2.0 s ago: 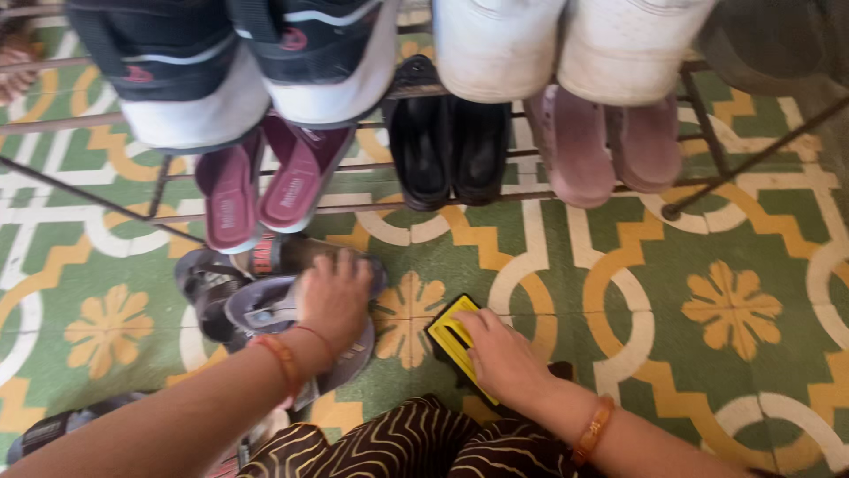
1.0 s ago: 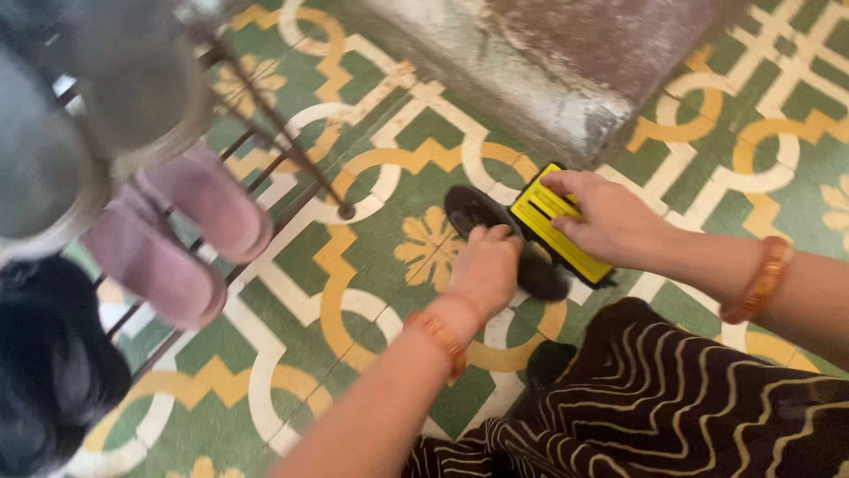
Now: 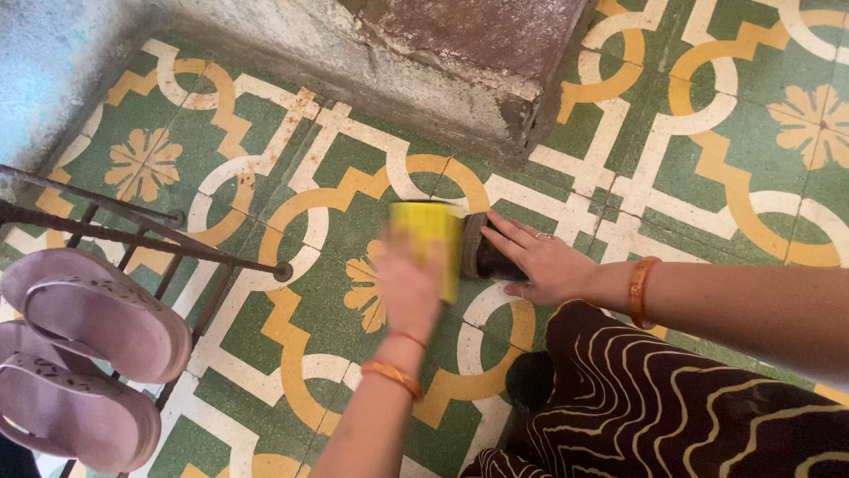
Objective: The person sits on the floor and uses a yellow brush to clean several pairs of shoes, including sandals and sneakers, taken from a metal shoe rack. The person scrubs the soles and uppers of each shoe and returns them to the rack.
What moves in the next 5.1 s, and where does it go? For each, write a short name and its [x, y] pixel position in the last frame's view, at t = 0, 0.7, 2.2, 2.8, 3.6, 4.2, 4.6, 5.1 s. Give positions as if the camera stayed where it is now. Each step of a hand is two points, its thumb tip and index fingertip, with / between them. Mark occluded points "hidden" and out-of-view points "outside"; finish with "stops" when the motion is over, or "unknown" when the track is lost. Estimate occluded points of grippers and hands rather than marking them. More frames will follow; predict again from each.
yellow scrub brush: [426, 248] [434, 264] [465, 286] [491, 236] [490, 259] [493, 281] [473, 282] [457, 278]
dark brown toe-strap sandal: [478, 247] [480, 256] [464, 263] [447, 284] [469, 294] [444, 284] [450, 279] [450, 280]
left hand: [441, 248]/[413, 225] [448, 270]/[435, 256] [458, 305]/[414, 270] [473, 291]/[431, 265] [434, 319]/[426, 279] [417, 304]/[415, 258] [494, 326]/[420, 300] [496, 328]/[428, 303]
right hand: [510, 294]/[484, 226] [523, 291]/[485, 228] [497, 278]/[485, 257] [520, 231]/[519, 209] [503, 305]/[504, 232] [502, 318]/[496, 248] [498, 320]/[467, 249] [481, 309]/[446, 240]

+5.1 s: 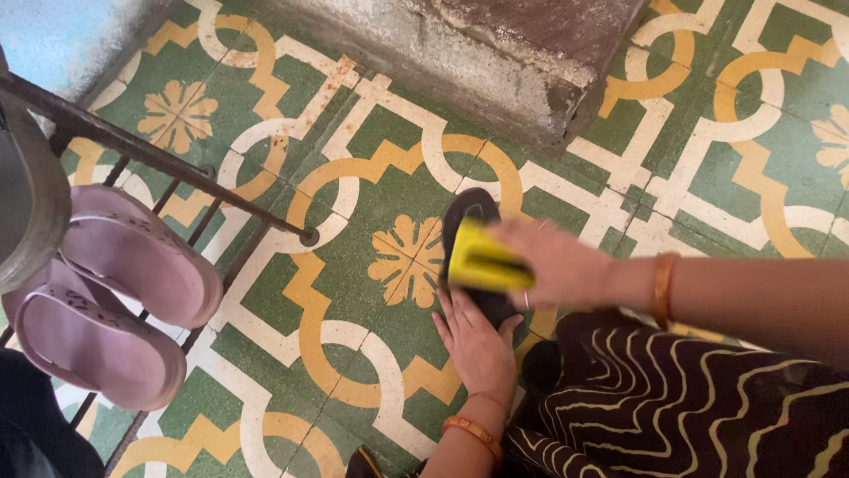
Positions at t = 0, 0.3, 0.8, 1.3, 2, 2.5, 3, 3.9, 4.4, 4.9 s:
yellow scrub brush: [490, 259] [489, 249] [505, 228] [470, 244] [459, 229] hidden hidden hidden hidden hidden
dark brown toe-strap sandal: [479, 262] [480, 262] [487, 261] [484, 267] [518, 224] [741, 426] hidden hidden hidden hidden
left hand: [519, 314]/[453, 283] [518, 316]/[457, 283] [518, 318]/[456, 280] [470, 281]/[428, 267] [463, 259]/[419, 224] unknown
right hand: [511, 292]/[483, 220] [512, 285]/[478, 211] [525, 274]/[511, 202] [502, 291]/[494, 218] [528, 267]/[501, 202] outside/[746, 328] unknown

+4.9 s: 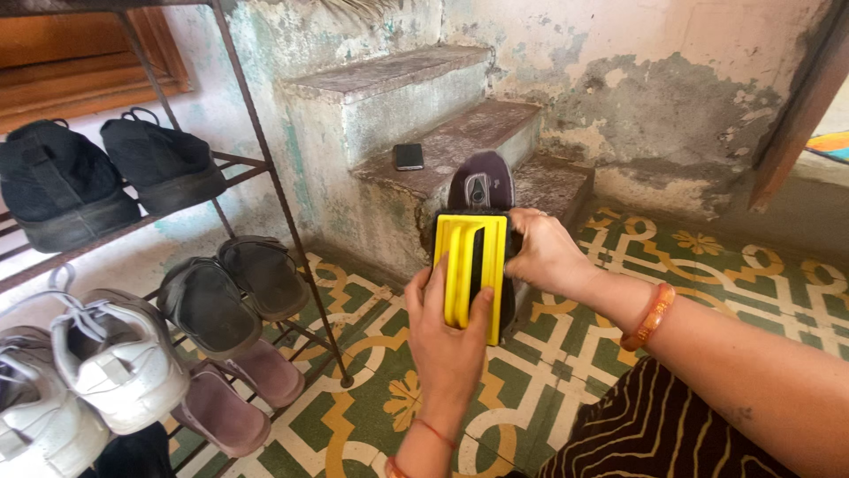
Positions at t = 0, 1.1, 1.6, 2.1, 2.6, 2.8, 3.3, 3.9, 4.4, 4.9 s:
yellow scrub brush: [470, 274] [426, 285] [443, 279] [310, 446] outside outside outside outside outside hidden
dark brown toe-strap sandal: [484, 242] [485, 239] [498, 259] outside outside outside outside outside outside outside
left hand: [470, 291]/[432, 262] [446, 295]/[413, 279] [451, 293]/[412, 270] [304, 445]/[291, 439] outside outside outside outside outside unknown
right hand: [499, 268]/[496, 227] [489, 251]/[487, 233] [494, 229]/[506, 238] [348, 472]/[357, 442] outside outside outside outside outside outside

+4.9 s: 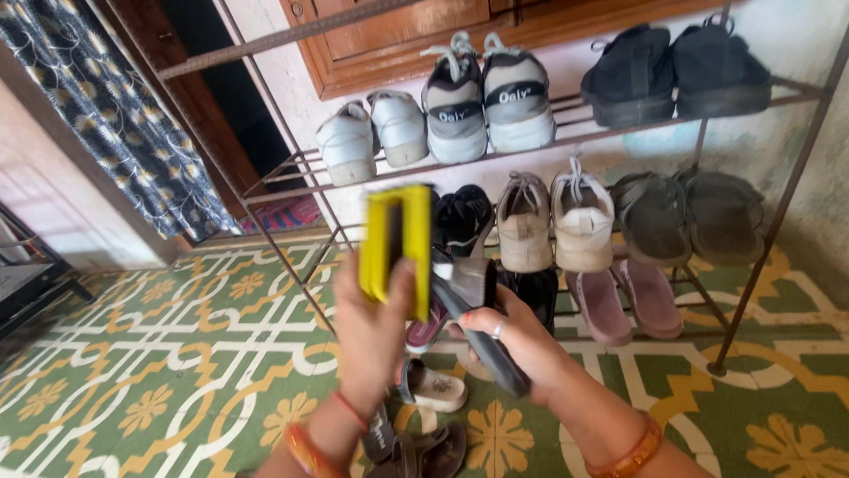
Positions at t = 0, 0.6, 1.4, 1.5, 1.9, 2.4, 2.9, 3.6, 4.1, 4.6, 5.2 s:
yellow scrub brush: [399, 250] [428, 234] [457, 265] [461, 266] [416, 285] [287, 289] [276, 294] [301, 325] [333, 327] [434, 307] [593, 352]
dark brown toe-strap sandal: [475, 316] [497, 282] [509, 301] [516, 302] [465, 335] [351, 323] [342, 254] stops
dark brown toe-strap sandal: [422, 454] [422, 454] [422, 454] [422, 454] [422, 454] [422, 454] [422, 454] [422, 452] [418, 403] [479, 385] [512, 320]
left hand: [413, 259]/[381, 243] [447, 256]/[405, 228] [457, 275]/[423, 247] [458, 284]/[423, 249] [412, 299]/[387, 280] [293, 296]/[255, 282] [282, 304]/[248, 291] [305, 340]/[277, 321] [331, 340]/[313, 322] [437, 315]/[405, 286] [576, 383]/[557, 316]
right hand: [471, 315]/[463, 297] [543, 265]/[486, 268] [491, 309]/[513, 271] [483, 317]/[516, 259] [461, 343]/[473, 277] [373, 324]/[376, 303] [354, 305]/[368, 282] [398, 432]/[411, 412] [433, 400]/[413, 384] [456, 341]/[461, 317] [522, 319]/[518, 297]

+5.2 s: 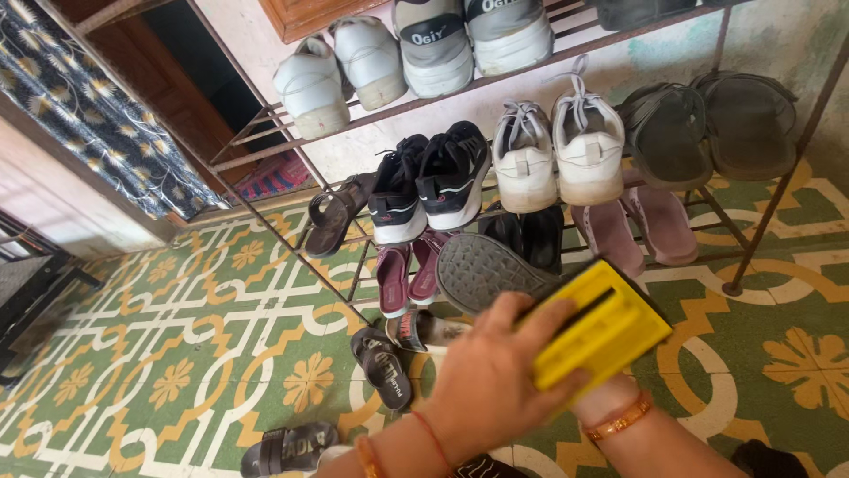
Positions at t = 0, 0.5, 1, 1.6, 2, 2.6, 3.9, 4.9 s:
yellow scrub brush: [594, 332] [517, 289] [482, 329] [498, 400] [542, 383] [533, 420] [529, 397] [556, 437]
dark brown toe-strap sandal: [511, 285] [542, 329] [519, 391] [500, 428] [516, 415] stops
left hand: [572, 365]/[556, 290] [516, 313]/[485, 277] [478, 349]/[460, 307] [498, 418]/[475, 373] [521, 476]/[499, 395] [509, 471]/[485, 403] [511, 476]/[485, 412] [508, 477]/[486, 411]
right hand: [521, 286]/[519, 260] [518, 295]/[515, 268] [505, 349]/[518, 321] [517, 428]/[498, 359] [527, 420]/[555, 375] [540, 459]/[537, 404] [517, 430]/[538, 384] [556, 452]/[566, 395]

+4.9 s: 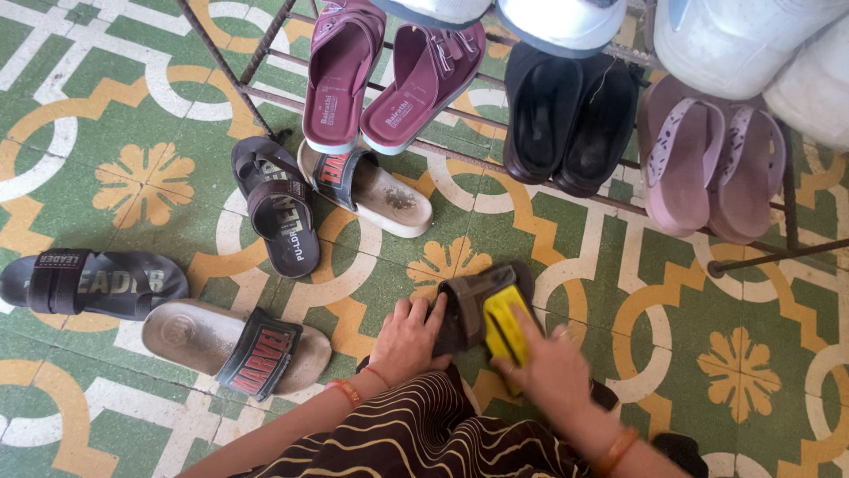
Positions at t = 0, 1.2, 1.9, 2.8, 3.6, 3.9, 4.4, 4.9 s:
yellow scrub brush: [511, 332] [440, 281] [426, 304] [371, 289] hidden hidden [215, 270] [215, 270]
dark brown toe-strap sandal: [474, 305] [473, 283] [468, 292] [457, 291] [358, 153] [320, 148] [397, 116] outside
left hand: [448, 363]/[442, 292] [425, 271]/[405, 242] [409, 350]/[417, 300] [365, 317]/[355, 271] [298, 198]/[302, 160] [244, 164]/[258, 150] outside outside
right hand: [508, 348]/[537, 292] [441, 342]/[463, 275] [453, 342]/[466, 258] [444, 327]/[478, 264] [364, 239]/[372, 202] [307, 250]/[359, 148] [380, 255]/[472, 108] [157, 32]/outside

